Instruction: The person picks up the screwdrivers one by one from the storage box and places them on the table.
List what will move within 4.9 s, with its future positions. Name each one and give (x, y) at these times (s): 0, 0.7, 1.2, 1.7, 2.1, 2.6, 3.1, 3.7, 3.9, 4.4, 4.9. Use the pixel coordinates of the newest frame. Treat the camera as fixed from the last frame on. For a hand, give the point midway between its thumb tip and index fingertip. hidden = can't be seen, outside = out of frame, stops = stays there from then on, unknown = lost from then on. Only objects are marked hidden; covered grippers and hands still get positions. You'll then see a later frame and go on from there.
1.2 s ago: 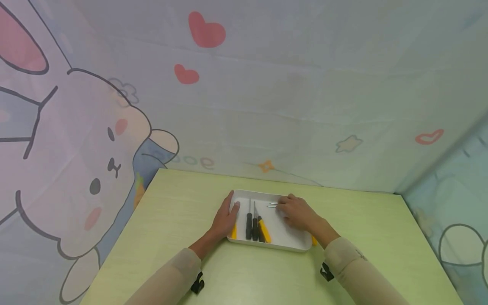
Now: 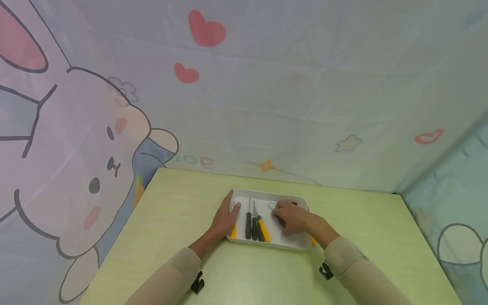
black-handled screwdriver: (279, 219) (278, 221) (277, 221) (280, 220) (282, 218) (285, 217) (287, 216) (292, 216) (293, 216) (297, 214) (300, 214)
right hand: (275, 219) (274, 222) (274, 222) (275, 220) (276, 217) (279, 215) (280, 215) (285, 213) (286, 212) (290, 212) (293, 212)

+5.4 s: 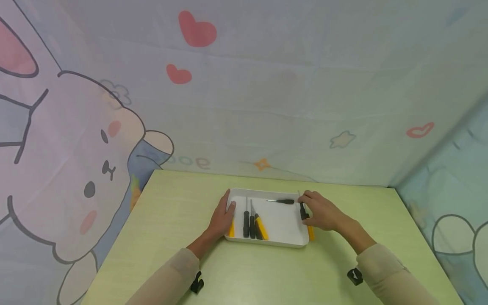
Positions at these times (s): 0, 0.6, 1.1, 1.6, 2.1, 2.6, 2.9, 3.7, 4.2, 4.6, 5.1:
black-handled screwdriver: (303, 210) (308, 211) (311, 212) (313, 216) (313, 221) (314, 225) (314, 225) (314, 225) (315, 230) stops
right hand: (295, 209) (300, 210) (303, 211) (306, 215) (306, 220) (307, 225) (307, 225) (307, 226) (308, 221) (305, 216) (303, 212)

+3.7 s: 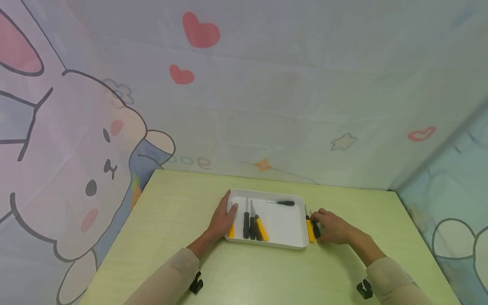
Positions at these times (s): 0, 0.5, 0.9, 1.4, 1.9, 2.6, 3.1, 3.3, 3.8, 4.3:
right hand: (307, 227) (308, 222) (306, 217) (303, 214) (298, 211) (294, 211) (290, 209) (289, 208) (282, 207) (279, 207)

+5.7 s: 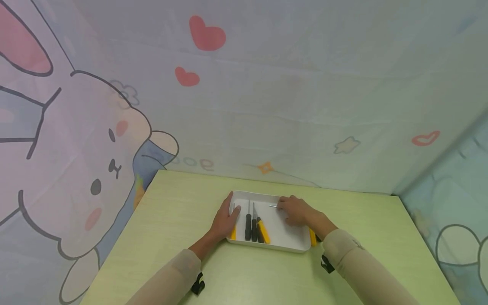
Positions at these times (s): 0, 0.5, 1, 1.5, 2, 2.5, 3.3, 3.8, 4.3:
black-handled screwdriver: (278, 208) (282, 214) (283, 219) (285, 218) (287, 218) (286, 218) (287, 218) (287, 217) (291, 216)

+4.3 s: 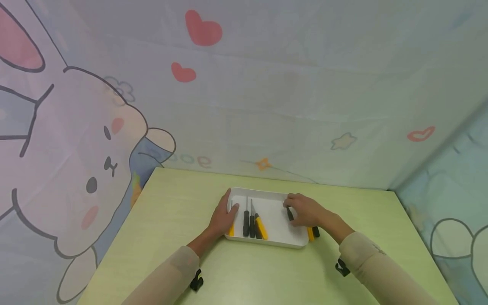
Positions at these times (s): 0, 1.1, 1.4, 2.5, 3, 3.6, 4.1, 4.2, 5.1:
black-handled screwdriver: (289, 213) (303, 208) (306, 209) (317, 213) (319, 217) (318, 221) (318, 222) (318, 223) (318, 216)
right hand: (283, 211) (293, 208) (295, 208) (306, 212) (309, 215) (312, 222) (312, 223) (312, 222) (302, 207)

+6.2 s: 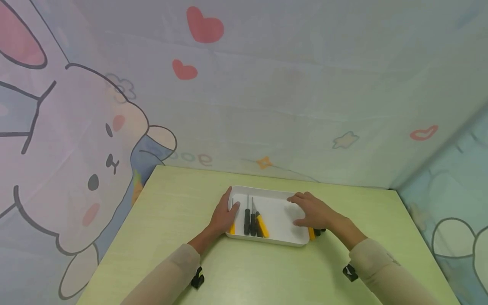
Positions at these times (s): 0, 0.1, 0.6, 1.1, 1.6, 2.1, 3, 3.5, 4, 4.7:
right hand: (286, 208) (285, 208) (280, 209) (272, 210) (267, 213) (262, 217) (258, 220) stops

